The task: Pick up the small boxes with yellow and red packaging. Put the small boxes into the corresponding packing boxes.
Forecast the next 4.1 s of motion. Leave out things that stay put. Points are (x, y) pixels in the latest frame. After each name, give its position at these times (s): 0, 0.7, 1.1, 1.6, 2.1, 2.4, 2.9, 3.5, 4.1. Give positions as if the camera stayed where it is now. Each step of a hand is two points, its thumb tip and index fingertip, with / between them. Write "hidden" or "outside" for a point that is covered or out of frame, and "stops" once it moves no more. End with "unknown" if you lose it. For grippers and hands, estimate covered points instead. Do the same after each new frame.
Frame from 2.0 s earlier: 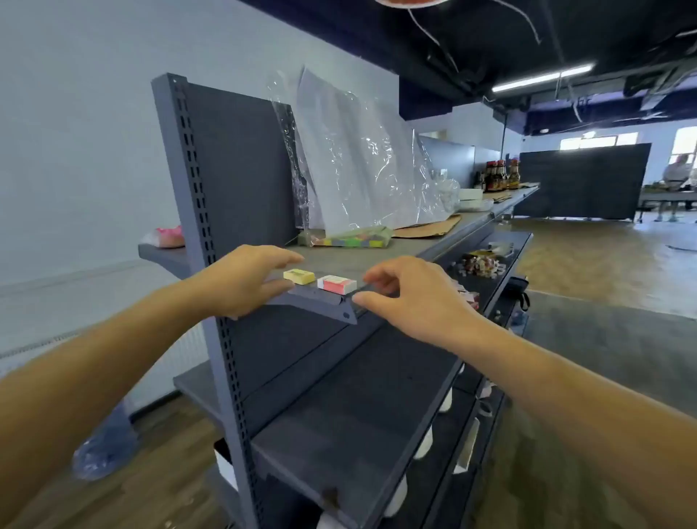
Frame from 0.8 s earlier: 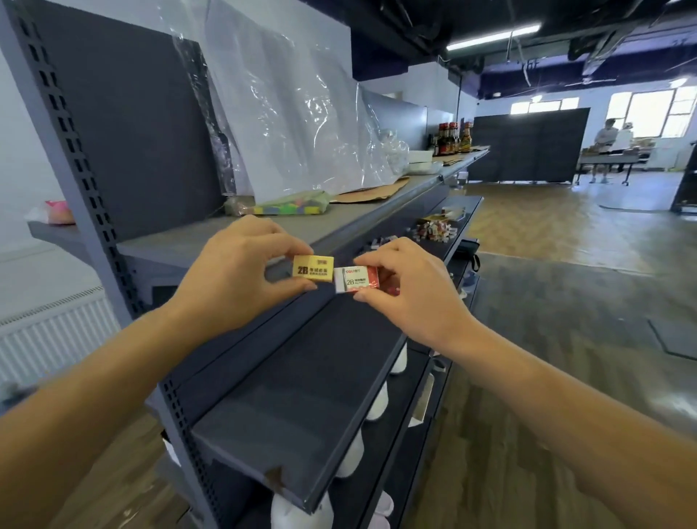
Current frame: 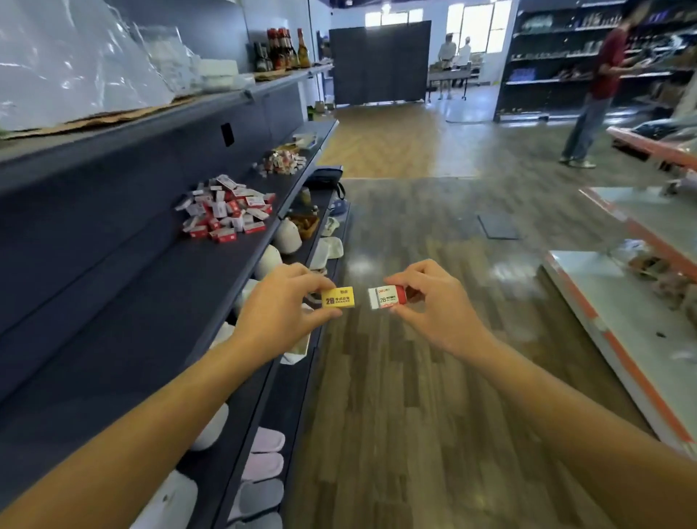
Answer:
small yellow 2B eraser box: (338, 297) (384, 281) (400, 252) (432, 213) (424, 182) (412, 171) (401, 155) (371, 145) (332, 139)
small red and white eraser box: (388, 296) (412, 281) (421, 253) (451, 210) (437, 182) (424, 167) (412, 155) (379, 144) (337, 138)
left hand: (339, 311)/(336, 288) (384, 285)/(386, 273) (401, 254)/(403, 246) (432, 214)/(434, 208) (425, 183)/(425, 180) (412, 172)/(412, 168) (403, 155)/(401, 153) (373, 145)/(370, 144) (334, 138)/(330, 137)
right hand: (389, 309)/(383, 281) (412, 292)/(412, 276) (420, 262)/(421, 250) (451, 216)/(453, 208) (438, 186)/(438, 181) (424, 171)/(424, 166) (413, 157)/(411, 154) (380, 147)/(377, 144) (339, 139)/(335, 137)

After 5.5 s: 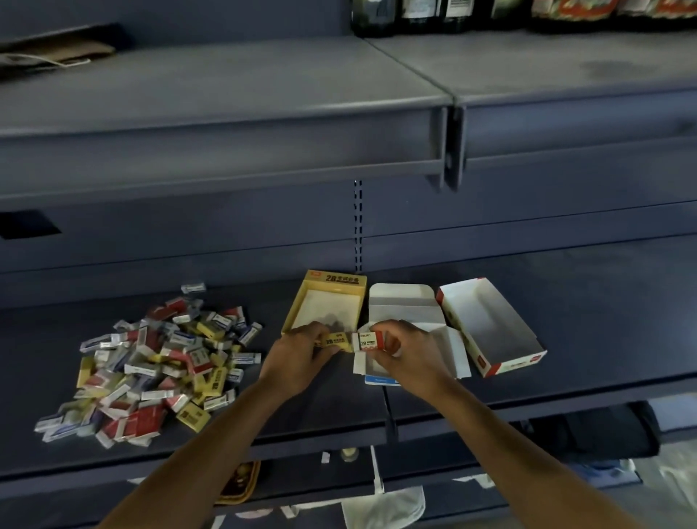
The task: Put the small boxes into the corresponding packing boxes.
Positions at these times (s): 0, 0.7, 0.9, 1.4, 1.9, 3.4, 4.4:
small yellow 2B eraser box: (335, 340) (293, 318) stops
small red and white eraser box: (369, 340) (333, 329) (323, 338) (327, 342) (329, 332) (456, 299) (453, 301)
left hand: (337, 344)/(328, 332) (289, 322)/(289, 309) (294, 315)/(290, 305) (289, 313)/(286, 319) (299, 316)/(293, 305) (487, 366)/(490, 347) (318, 330)/(316, 308)
right hand: (367, 346)/(369, 331) (327, 337)/(332, 317) (319, 345)/(322, 325) (323, 348)/(327, 329) (325, 342)/(328, 322) (459, 300)/(466, 291) (336, 318)/(327, 310)

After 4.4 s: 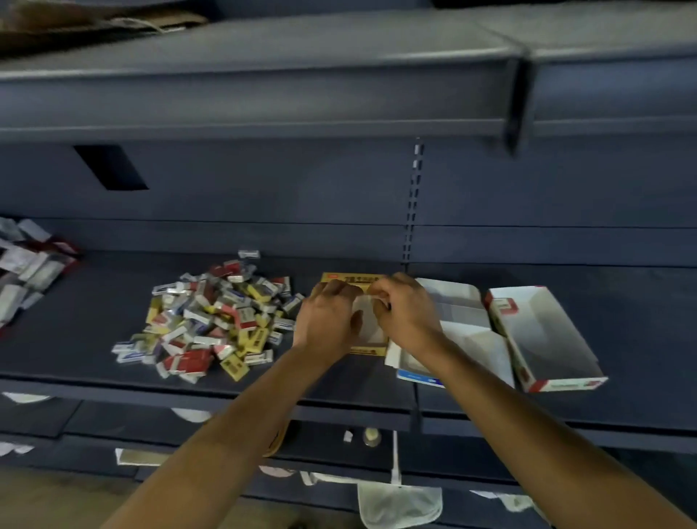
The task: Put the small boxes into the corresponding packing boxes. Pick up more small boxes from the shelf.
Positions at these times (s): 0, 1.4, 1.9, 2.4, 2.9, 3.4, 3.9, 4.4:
small red and white eraser box: hidden hidden (196, 276) (187, 271) (215, 275) (286, 278) (368, 289) (426, 299)
small red and white eraser box: hidden hidden (210, 282) (206, 279) (245, 275) (317, 283) (399, 292) (464, 296)
left hand: (358, 309)/(359, 287) (179, 283)/(199, 275) (194, 283)/(200, 273) (183, 282)/(187, 264) (206, 286)/(210, 264) (278, 286)/(282, 266) (360, 295)/(366, 278) (419, 308)/(421, 289)
right hand: (377, 300)/(369, 291) (204, 288)/(206, 269) (204, 283)/(204, 269) (212, 279)/(212, 276) (243, 284)/(249, 264) (316, 292)/(316, 274) (398, 302)/(400, 283) (464, 305)/(465, 285)

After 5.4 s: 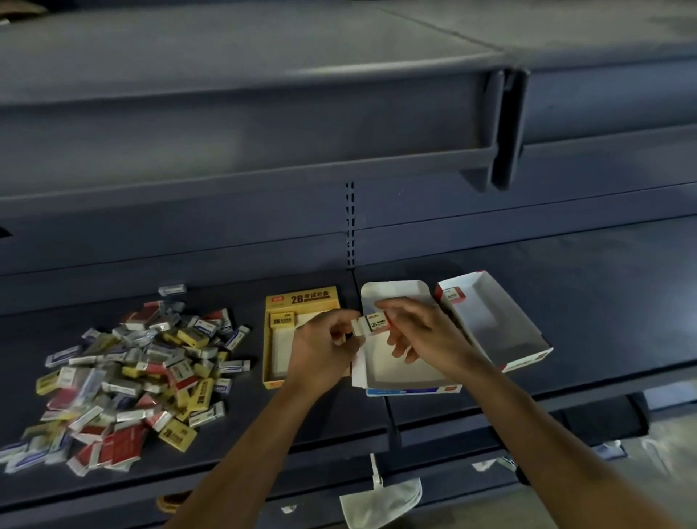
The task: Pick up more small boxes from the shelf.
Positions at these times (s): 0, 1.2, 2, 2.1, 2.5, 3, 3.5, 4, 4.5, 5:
small red and white eraser box: (357, 326) (474, 308) (481, 315) (481, 316) (476, 305) (469, 297) (467, 302) (459, 303) stops
small red and white eraser box: (377, 321) (484, 283) (473, 288) stops
left hand: (361, 333)/(363, 316) (470, 318)/(469, 300) (475, 324)/(479, 305) (477, 324)/(479, 305) (471, 316)/(473, 297) (470, 305)/(467, 290) (477, 322)/(460, 303) (479, 334)/(468, 321) (439, 312)/(428, 290) (340, 349)/(331, 334)
right hand: (388, 311)/(377, 303) (491, 284)/(480, 273) (480, 291)/(471, 276) (477, 293)/(472, 277) (481, 288)/(472, 277) (467, 303)/(459, 288) (469, 305)/(457, 290) (460, 307)/(455, 295) (449, 296)/(437, 289) (358, 329)/(346, 320)

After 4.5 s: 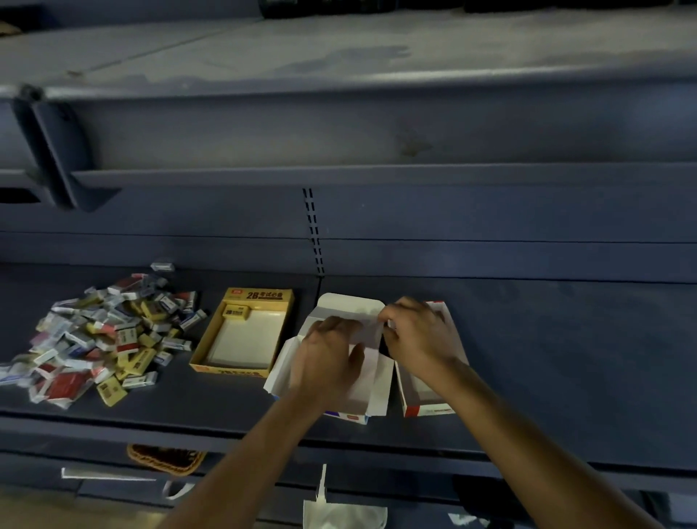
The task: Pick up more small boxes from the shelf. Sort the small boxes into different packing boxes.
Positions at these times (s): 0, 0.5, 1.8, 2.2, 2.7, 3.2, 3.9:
small blue and white eraser box: hidden hidden (174, 330) (214, 326) (278, 326) (329, 330) (331, 332)
small blue and white eraser box: hidden hidden hidden (192, 335) (254, 331) (309, 346) hidden
left hand: (364, 336)/(364, 312) (261, 350)/(259, 334) (162, 343)/(171, 335) (189, 350)/(192, 336) (246, 342)/(249, 335) (303, 352)/(311, 343) (310, 350)/(313, 348)
right hand: (384, 322)/(376, 312) (279, 334)/(274, 324) (177, 334)/(177, 320) (219, 328)/(214, 313) (284, 331)/(280, 315) (334, 337)/(333, 321) (335, 336)/(335, 318)

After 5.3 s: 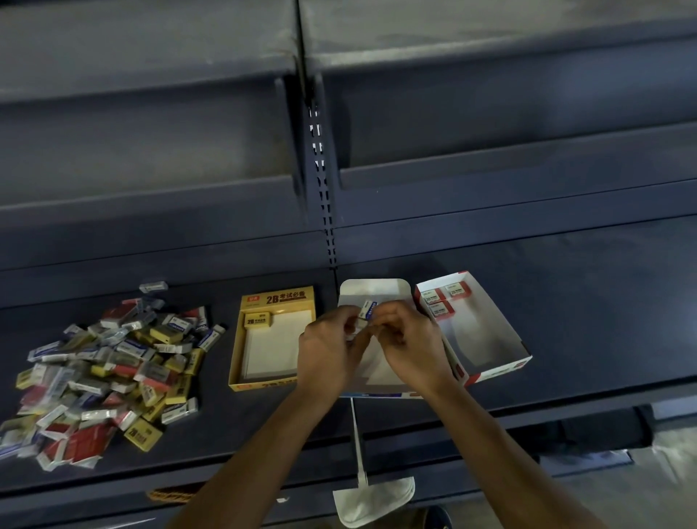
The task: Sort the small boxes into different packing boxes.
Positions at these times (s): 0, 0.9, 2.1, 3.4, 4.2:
small blue and white eraser box: (368, 311) (380, 339) hidden (355, 346) (355, 346)
small blue and white eraser box: (358, 324) (355, 340) hidden (331, 347) (331, 347)
small yellow 2B eraser box: (143, 434) (143, 434) (143, 434) (155, 436) (173, 421)
small blue and white eraser box: (180, 411) (180, 411) (180, 411) (177, 414) (196, 425)
left hand: (370, 331)/(364, 315) (336, 379)/(343, 353) (305, 362)/(311, 352) (125, 466)/(147, 439) (157, 457)/(161, 423)
right hand: (375, 328)/(370, 320) (382, 348)/(380, 333) (321, 340)/(320, 338) (182, 414)/(177, 392) (177, 428)/(183, 407)

